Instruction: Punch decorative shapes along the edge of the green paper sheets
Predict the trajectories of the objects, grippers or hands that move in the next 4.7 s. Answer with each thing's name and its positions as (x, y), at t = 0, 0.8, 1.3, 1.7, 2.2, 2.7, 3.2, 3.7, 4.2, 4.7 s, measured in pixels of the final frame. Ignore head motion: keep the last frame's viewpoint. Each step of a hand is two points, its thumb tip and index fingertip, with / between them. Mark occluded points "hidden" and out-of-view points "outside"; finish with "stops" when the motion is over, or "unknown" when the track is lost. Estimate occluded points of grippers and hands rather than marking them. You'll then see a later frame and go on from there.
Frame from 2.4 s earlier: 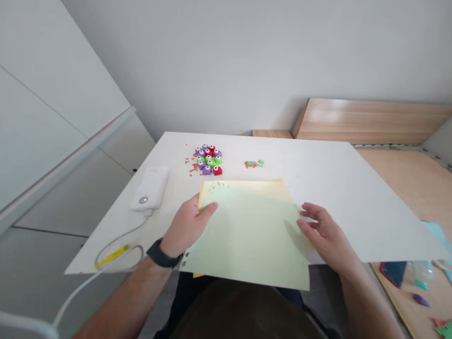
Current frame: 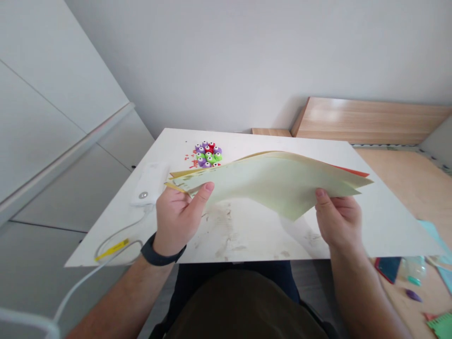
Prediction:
light green paper sheet: (268, 181) (266, 181) (266, 182) (267, 183) (267, 183) (268, 182) (266, 184) (256, 219) (255, 217) (259, 214)
stack of colored paper sheets: (268, 171) (266, 174) (267, 175) (267, 176) (267, 177) (268, 175) (266, 177) (256, 219) (253, 219) (251, 221)
left hand: (213, 185)/(210, 177) (215, 186)/(212, 165) (214, 187)/(214, 170) (217, 189)/(215, 171) (215, 190)/(213, 170) (216, 190)/(215, 171) (215, 190)/(214, 173) (220, 199)/(214, 203) (213, 198)/(206, 202) (214, 188)/(208, 185)
right hand: (318, 192)/(320, 176) (319, 196)/(318, 179) (318, 195)/(318, 180) (314, 195)/(316, 181) (316, 197)/(319, 183) (313, 196)/(315, 183) (314, 195)/(312, 184) (295, 205)/(298, 207) (298, 200)/(305, 211) (305, 201)/(299, 201)

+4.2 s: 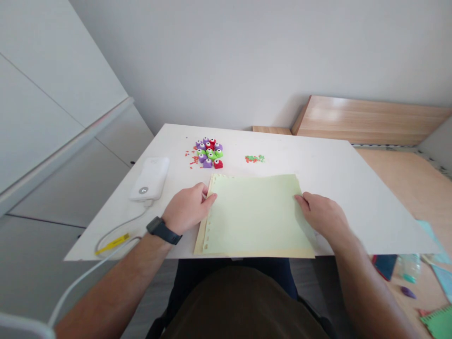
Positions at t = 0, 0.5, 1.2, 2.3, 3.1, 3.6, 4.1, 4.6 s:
light green paper sheet: (256, 214) (261, 211) (253, 214) (243, 221) (250, 210) (251, 214) stops
red craft punch: (218, 164) (218, 164) (218, 164) (229, 157) (261, 162) (257, 166) (257, 167) (255, 171)
left hand: (215, 195)/(207, 198) (216, 185)/(209, 181) (225, 175)/(220, 181) (223, 177)/(222, 183) (237, 170)/(233, 175) (239, 173)/(237, 178) (243, 175)/(240, 179) (242, 174)/(242, 176)
right hand: (299, 198)/(305, 208) (307, 198)/(300, 199) (298, 201)/(294, 199) (227, 153)/(229, 154) (264, 159)/(261, 156) (259, 162)/(257, 161) (256, 166)/(254, 163) (255, 175)/(252, 165)

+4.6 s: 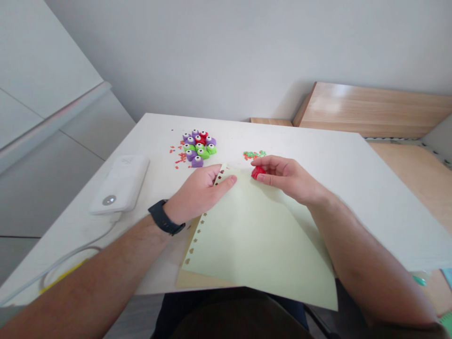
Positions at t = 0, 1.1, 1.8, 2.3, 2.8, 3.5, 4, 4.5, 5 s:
light green paper sheet: (253, 234) (251, 235) (251, 235) (252, 235) (251, 236) (252, 236) (253, 237) (253, 242) (250, 247)
red craft punch: (258, 173) (256, 177) (256, 178) (257, 178) (257, 178) (257, 179) (256, 179) (253, 182) (250, 183)
left hand: (240, 178)/(240, 179) (241, 180)/(236, 185) (240, 182)/(234, 188) (241, 183)/(235, 188) (240, 181)/(233, 188) (240, 182)/(233, 189) (241, 184)/(234, 189) (252, 194)/(245, 177) (252, 194)/(247, 183)
right hand: (257, 179)/(253, 165) (254, 186)/(251, 176) (254, 188)/(251, 179) (254, 188)/(252, 180) (254, 188)/(252, 179) (254, 188)/(252, 181) (253, 189)/(250, 181) (251, 191)/(247, 184) (253, 191)/(244, 186)

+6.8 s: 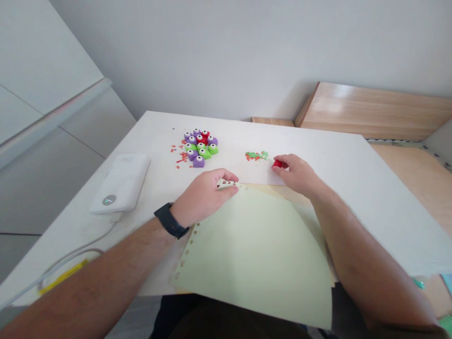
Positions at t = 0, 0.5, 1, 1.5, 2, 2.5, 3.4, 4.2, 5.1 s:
green craft punch: (213, 149) (213, 149) (213, 149) (214, 152) (253, 165) (257, 176) (256, 177) (257, 179) (255, 183)
right hand: (276, 167)/(274, 161) (283, 157)/(288, 150) (226, 161)/(227, 150) (217, 151)/(219, 149) (252, 167)/(256, 160) (255, 183)/(254, 171) (258, 181)/(252, 171) (258, 183)/(252, 173) (253, 191)/(248, 182)

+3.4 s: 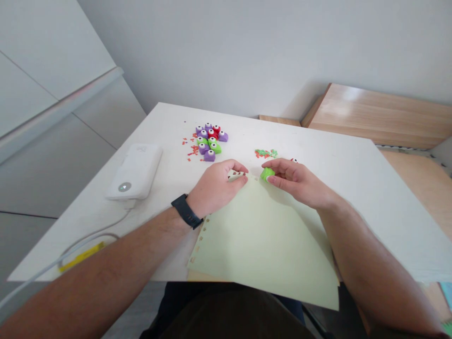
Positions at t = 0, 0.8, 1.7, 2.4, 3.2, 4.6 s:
green craft punch: (267, 174) (268, 176) (265, 180) (264, 182) (261, 182) hidden
left hand: (247, 178)/(246, 174) (247, 177)/(246, 174) (248, 178)/(248, 174) (249, 180)/(249, 176) (268, 194)/(261, 179) (248, 185)/(248, 180)
right hand: (269, 178)/(263, 168) (269, 180)/(263, 170) (264, 188)/(258, 178) (263, 189)/(259, 183) (263, 190)/(255, 185) unknown

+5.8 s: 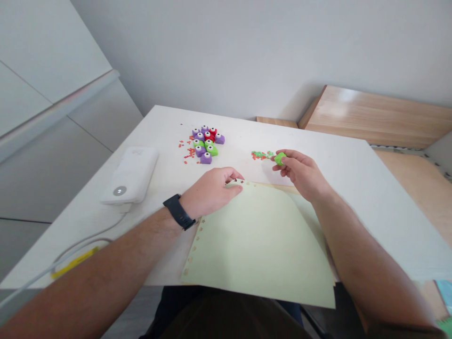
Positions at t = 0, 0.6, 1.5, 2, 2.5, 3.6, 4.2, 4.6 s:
red craft punch: (289, 164) (289, 164) (289, 164) (289, 164) (289, 164) hidden (330, 165) (330, 165)
green craft punch: (280, 159) (285, 161) (294, 160) (309, 159) (305, 163) hidden (334, 171) (334, 171)
right hand: (280, 159)/(276, 155) (287, 157)/(279, 155) (298, 148)/(285, 159) (301, 153)/(301, 157) (292, 160)/(295, 156) (321, 157)/(336, 149) (233, 162)/(233, 152) (207, 161)/(208, 156)

